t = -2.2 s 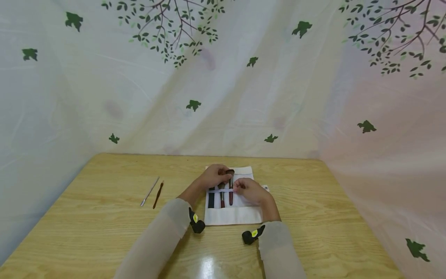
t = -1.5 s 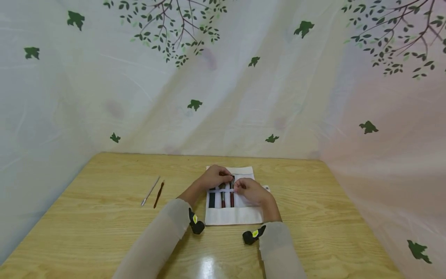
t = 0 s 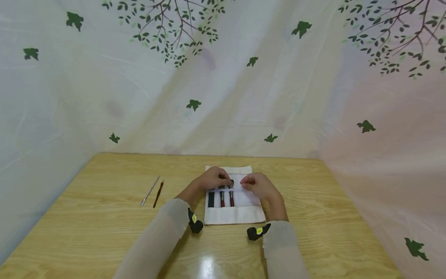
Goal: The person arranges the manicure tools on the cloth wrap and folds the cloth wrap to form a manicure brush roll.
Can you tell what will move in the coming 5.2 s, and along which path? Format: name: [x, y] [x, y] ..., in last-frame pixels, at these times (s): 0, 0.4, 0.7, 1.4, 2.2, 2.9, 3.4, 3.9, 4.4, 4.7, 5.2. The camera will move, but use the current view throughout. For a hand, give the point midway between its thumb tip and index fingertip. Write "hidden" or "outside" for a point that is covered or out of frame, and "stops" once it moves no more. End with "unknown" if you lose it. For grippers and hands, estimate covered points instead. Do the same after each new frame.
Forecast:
slim silver manicure tool: [150, 191] [150, 191] [150, 191] [150, 191] [150, 191] [150, 191] [150, 191] [148, 192] [150, 186] [147, 184] [154, 170]
left hand: [232, 182] [231, 183] [232, 182] [230, 174] [212, 168] [181, 167] [162, 174] [158, 178] [159, 177] [160, 176] [164, 170]

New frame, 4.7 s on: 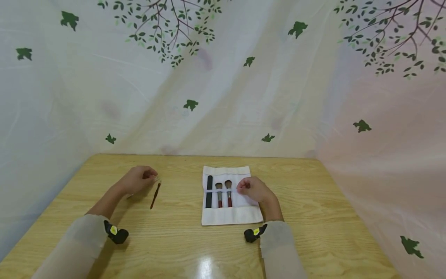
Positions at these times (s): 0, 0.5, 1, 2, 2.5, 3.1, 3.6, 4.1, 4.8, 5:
slim silver manicure tool: [144, 184] [151, 171] [189, 200] [193, 195] [194, 196] [187, 194] [200, 178] [219, 168] [233, 174] [233, 175]
left hand: [157, 176] [161, 171] [190, 186] [197, 196] [198, 195] [194, 186] [203, 169] [219, 156] [233, 163] [232, 164]

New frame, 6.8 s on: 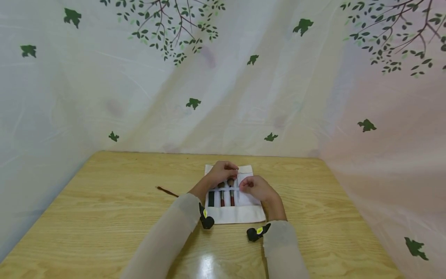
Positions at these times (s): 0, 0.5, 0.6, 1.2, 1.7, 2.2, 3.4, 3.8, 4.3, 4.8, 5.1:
slim silver manicure tool: [238, 184] [239, 192] stops
left hand: [239, 171] [240, 180] [240, 181] [240, 181] [240, 181] [240, 182] [240, 182] [240, 182] [240, 181] [237, 168] [223, 169]

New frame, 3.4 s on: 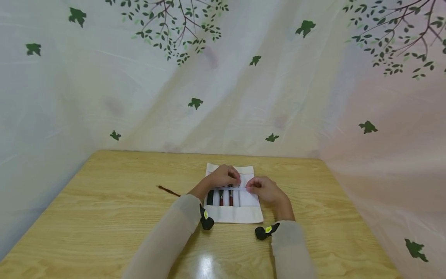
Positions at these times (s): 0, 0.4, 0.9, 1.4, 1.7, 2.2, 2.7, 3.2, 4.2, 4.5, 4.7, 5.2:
thin red-brown nail brush: [169, 191] [169, 191] [169, 191] [169, 191] [169, 191] [169, 191] [171, 191] [178, 184] [230, 162] [237, 165] [240, 166] [243, 170]
left hand: [241, 182] [241, 182] [241, 181] [238, 168] [224, 168] [195, 175] [174, 194] [180, 185] [231, 161] [237, 163] [241, 164] [244, 162]

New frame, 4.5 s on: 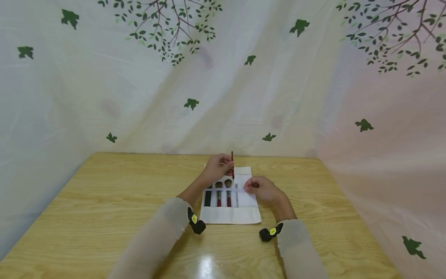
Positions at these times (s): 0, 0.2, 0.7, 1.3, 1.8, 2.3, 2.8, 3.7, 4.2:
thin red-brown nail brush: [233, 165] [236, 166] [240, 170] [240, 172] [241, 173] [242, 177] [242, 183] [242, 192] [243, 195]
left hand: [234, 163] [238, 164] [241, 162] [241, 164] [242, 165] [244, 170] [244, 172] [244, 178] [244, 181]

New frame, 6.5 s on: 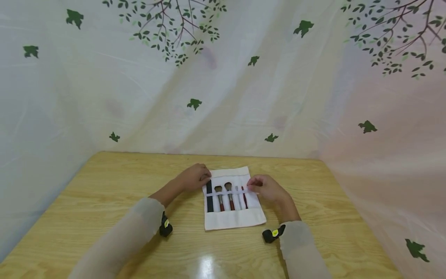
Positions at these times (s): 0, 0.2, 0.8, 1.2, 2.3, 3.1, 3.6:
white cloth wrap: [232, 197] [231, 198] [227, 197] [223, 196] [222, 197] [222, 196] [219, 198]
slim silver manicure tool: [238, 197] [237, 196] [232, 192] [230, 190] [229, 190] [228, 190] [225, 190]
thin red-brown nail brush: [245, 197] [244, 196] [236, 188] [233, 187] [231, 185] [230, 184] [225, 185]
left hand: [211, 178] [209, 179] [198, 183] [194, 187] [196, 200] [203, 197] [203, 205]
right hand: [249, 187] [250, 184] [240, 192] [235, 197] [240, 204] [234, 213] [237, 212]

